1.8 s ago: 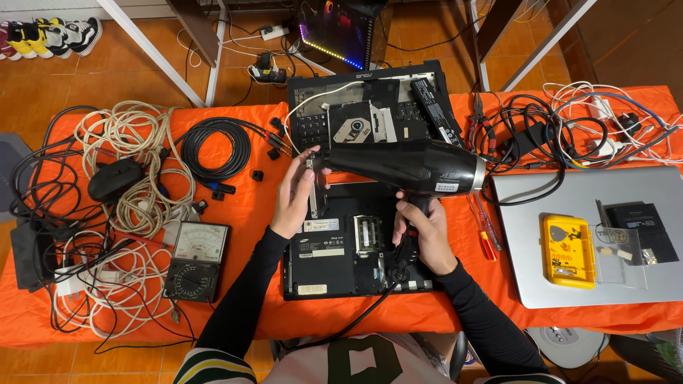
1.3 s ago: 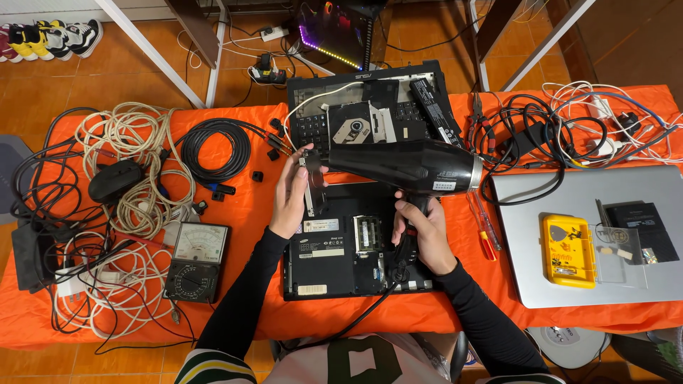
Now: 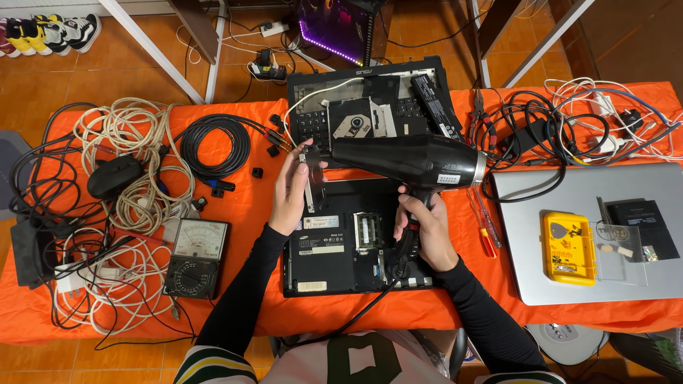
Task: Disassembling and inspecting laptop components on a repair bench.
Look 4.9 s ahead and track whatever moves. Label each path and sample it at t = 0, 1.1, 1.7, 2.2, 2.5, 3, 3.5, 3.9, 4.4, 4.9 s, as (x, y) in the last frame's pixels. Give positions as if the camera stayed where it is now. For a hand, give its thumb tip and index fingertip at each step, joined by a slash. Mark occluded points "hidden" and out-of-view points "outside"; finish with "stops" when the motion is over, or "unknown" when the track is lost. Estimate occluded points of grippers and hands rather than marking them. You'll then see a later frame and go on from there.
laptop hard drive in metal caddy: (314, 179) (293, 159) (279, 152) (285, 155) (292, 157) stops
left hand: (303, 164)/(311, 141) (269, 155)/(260, 132) (259, 153)/(258, 135) (268, 154)/(265, 136) (280, 158)/(270, 138) stops

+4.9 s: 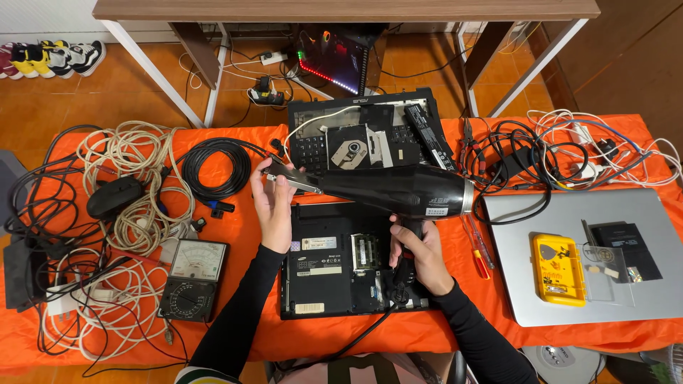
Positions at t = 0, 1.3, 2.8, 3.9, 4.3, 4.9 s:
left hand: (280, 180)/(271, 160) (284, 180)/(272, 156) (304, 186)/(279, 159) (300, 185)/(277, 155) stops

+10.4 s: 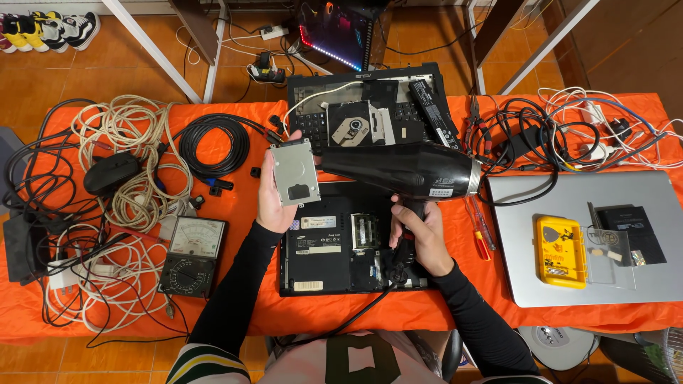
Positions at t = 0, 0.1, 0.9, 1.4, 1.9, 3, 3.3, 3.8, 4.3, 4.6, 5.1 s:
black hair dryer: (410, 171) (409, 171) (391, 176) stops
laptop hard drive in metal caddy: (295, 173) (292, 171) (274, 159) (276, 159) (276, 161) (276, 161) (276, 161) (276, 161) (276, 160) (279, 161) (293, 162)
left hand: (266, 151)/(299, 134) (262, 151)/(294, 132) (240, 157)/(263, 135) (241, 158)/(270, 137) (242, 160)/(262, 136) (241, 159)/(262, 135) (241, 159)/(263, 134) (242, 160)/(264, 135) (242, 160)/(261, 134) (252, 164)/(284, 146) (279, 160)/(285, 132)
right hand: (398, 209)/(392, 201) (397, 209)/(391, 201) (387, 215)/(379, 209) stops

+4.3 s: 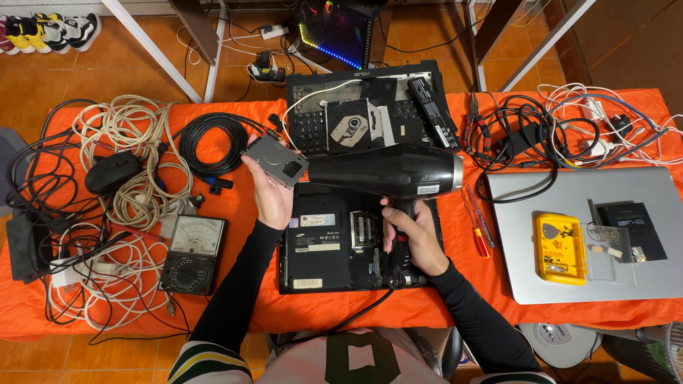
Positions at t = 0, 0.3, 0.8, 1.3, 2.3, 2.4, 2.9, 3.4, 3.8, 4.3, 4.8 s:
laptop hard drive in metal caddy: (276, 161) (280, 162) (294, 163) (302, 162) stops
left hand: (242, 161)/(262, 135) (253, 165)/(285, 147) (279, 161)/(285, 133) (305, 166)/(292, 134) (284, 165)/(295, 133) (284, 164)/(294, 134) (280, 163)/(292, 133) (279, 164)/(292, 133) (278, 163)/(292, 134) (285, 164)/(295, 134) (286, 162)/(296, 134)

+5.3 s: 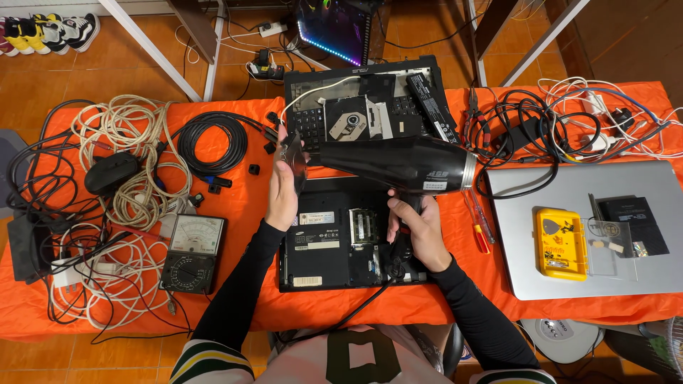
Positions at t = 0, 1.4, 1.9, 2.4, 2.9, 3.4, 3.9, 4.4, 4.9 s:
black hair dryer: (406, 164) (406, 163) (407, 162) (407, 162) (407, 163) (389, 169) (392, 169) stops
laptop hard drive in metal caddy: (293, 162) (301, 170) (301, 170) (302, 169) (302, 166) (277, 154) stops
left hand: (280, 161)/(284, 131) (279, 163)/(292, 135) (280, 164)/(294, 137) (280, 165)/(309, 154) (292, 165)/(293, 134) (287, 159)/(257, 131) (271, 158)/(256, 137) (258, 156)/(251, 133) (244, 152)/(246, 132)

